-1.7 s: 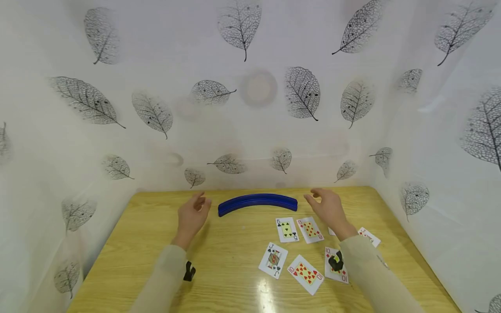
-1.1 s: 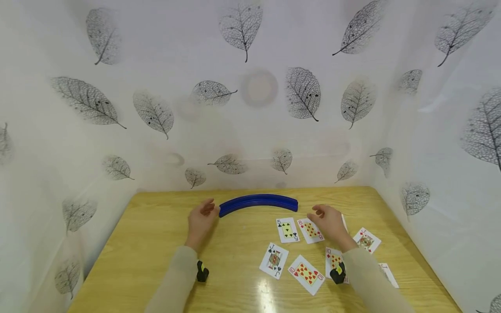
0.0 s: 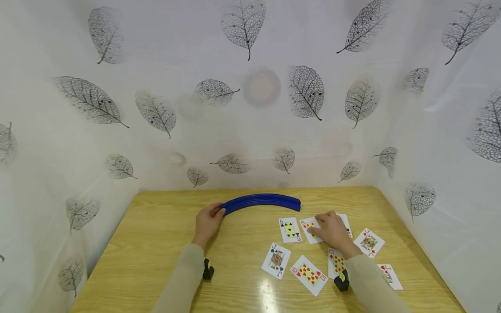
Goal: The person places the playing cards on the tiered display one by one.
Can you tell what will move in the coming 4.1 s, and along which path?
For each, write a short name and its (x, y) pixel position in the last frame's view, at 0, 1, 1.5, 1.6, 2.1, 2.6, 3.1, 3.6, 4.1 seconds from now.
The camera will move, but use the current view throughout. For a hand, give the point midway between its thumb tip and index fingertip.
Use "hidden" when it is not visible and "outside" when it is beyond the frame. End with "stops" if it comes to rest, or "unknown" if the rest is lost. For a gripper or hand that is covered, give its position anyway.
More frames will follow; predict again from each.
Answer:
diamonds number playing card: (312, 230) (312, 229) (315, 227) (315, 227) (315, 227) (308, 213) (288, 206) (274, 200) (259, 197)
right hand: (312, 224) (311, 222) (317, 217) (319, 217) (317, 218) (312, 206) (295, 200) (281, 196) (264, 192)

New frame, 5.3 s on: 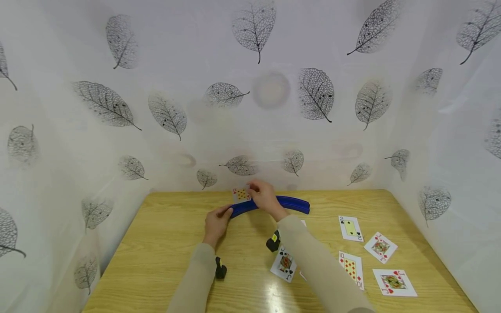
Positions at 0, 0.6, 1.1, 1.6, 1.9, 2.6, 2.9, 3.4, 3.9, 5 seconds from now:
right hand: (246, 187) (244, 189) (245, 190) (248, 191) (256, 191) (287, 206) (296, 215) (301, 226) (302, 229) (302, 225)

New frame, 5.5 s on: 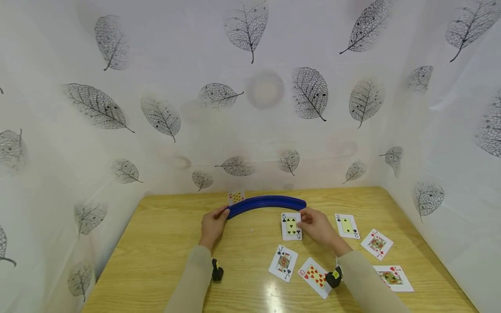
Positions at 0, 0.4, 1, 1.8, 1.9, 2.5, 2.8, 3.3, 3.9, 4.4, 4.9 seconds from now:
black-suit number playing card: (291, 226) (284, 220) (272, 214) (254, 207) (252, 206) (245, 204) (242, 203) (240, 203) stops
right hand: (297, 220) (290, 215) (278, 209) (260, 201) (259, 200) (251, 198) (247, 197) (245, 198) (243, 200) (244, 199) (248, 199)

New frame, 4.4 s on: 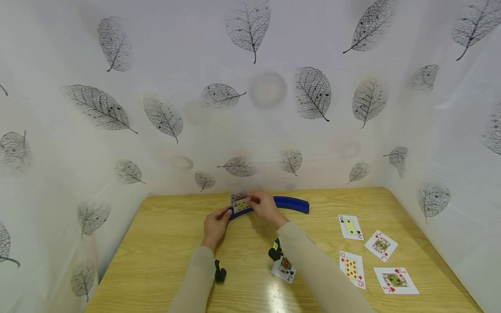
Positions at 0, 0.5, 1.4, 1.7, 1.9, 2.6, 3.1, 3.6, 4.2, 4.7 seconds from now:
right hand: (246, 200) (250, 200) (277, 211) (283, 221) (286, 229) (286, 259) (289, 263) stops

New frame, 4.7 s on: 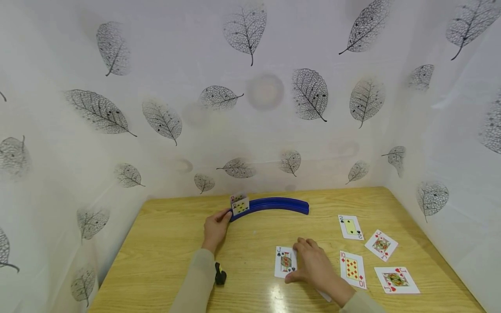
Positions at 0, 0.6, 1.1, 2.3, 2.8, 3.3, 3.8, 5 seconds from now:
jack of spades playing card: (287, 262) (286, 261) (284, 256) (275, 214) (267, 202) (262, 195) stops
right hand: (289, 266) (290, 265) (288, 255) (281, 211) (275, 199) (268, 192) stops

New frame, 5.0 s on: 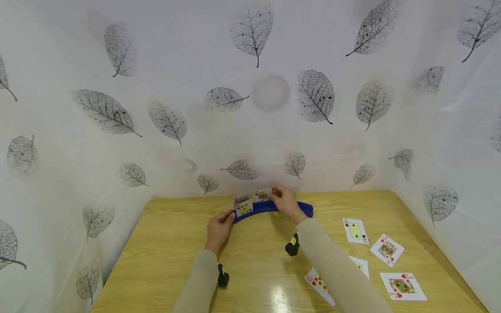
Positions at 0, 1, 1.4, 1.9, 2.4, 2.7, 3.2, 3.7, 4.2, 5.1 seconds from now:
right hand: (270, 192) (278, 197) (288, 207) (299, 223) (307, 243) (315, 259) (318, 273) (319, 275) stops

